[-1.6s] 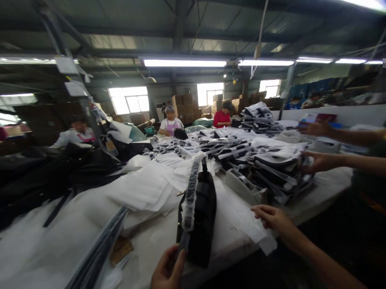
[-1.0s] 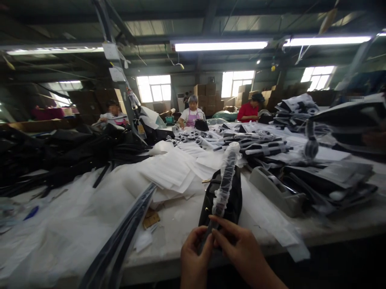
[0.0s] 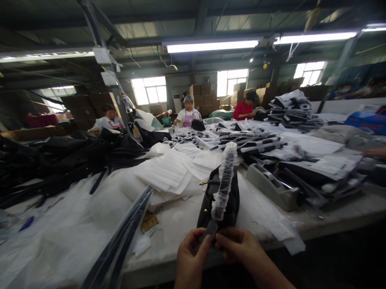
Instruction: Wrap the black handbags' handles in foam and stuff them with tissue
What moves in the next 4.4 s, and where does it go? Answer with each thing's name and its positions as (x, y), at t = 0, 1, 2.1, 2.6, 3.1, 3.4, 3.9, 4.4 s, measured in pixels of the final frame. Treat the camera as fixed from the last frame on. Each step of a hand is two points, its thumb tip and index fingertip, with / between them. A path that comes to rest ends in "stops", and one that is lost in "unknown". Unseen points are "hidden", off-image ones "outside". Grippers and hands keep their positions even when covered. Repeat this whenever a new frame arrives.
black handbag: (220, 201) (214, 205) (218, 205) (230, 204) (218, 216) (220, 210) (212, 208) (212, 209)
left hand: (211, 235)/(210, 233) (214, 240)/(218, 255) (197, 229)/(197, 223) (213, 214)/(216, 208) (260, 261)/(262, 231) (208, 236)/(214, 222) (195, 232)/(210, 212) (197, 236)/(212, 231)
right hand: (215, 234)/(213, 240) (208, 239)/(210, 238) (242, 222)/(237, 221) (241, 221)/(235, 206) unknown

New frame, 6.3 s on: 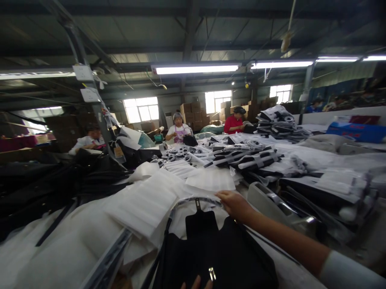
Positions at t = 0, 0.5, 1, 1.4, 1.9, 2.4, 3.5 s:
thin white wrapping sheet: (210, 179) (209, 176) (225, 225) (202, 266) (207, 274) (210, 275) (205, 269)
right hand: (221, 202)/(213, 196) (210, 185)/(210, 180) (229, 260)/(220, 259) outside/(204, 274) outside/(205, 287) outside (230, 285)/(210, 270)

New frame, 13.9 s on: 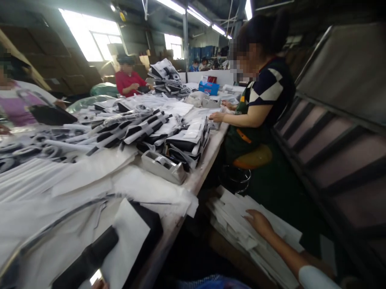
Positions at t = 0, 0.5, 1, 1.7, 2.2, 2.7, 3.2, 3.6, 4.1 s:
folded white foam pad: hidden (251, 224) (216, 204) outside outside outside outside outside (101, 283)
right hand: (243, 215)/(243, 212) (250, 228)/(245, 224) (225, 198)/(217, 189) outside outside outside outside outside (149, 258)/(152, 265)

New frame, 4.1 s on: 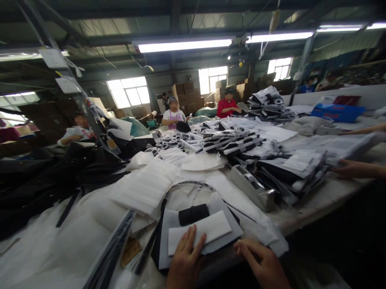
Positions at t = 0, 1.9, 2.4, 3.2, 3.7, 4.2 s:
white foam tube: hidden (190, 147) (179, 128) (240, 283) (213, 250) hidden
right hand: (237, 244)/(235, 253) (191, 149)/(193, 148) (181, 139)/(180, 137) (266, 269)/(255, 262) (226, 246)/(215, 241) (221, 256)/(208, 250)

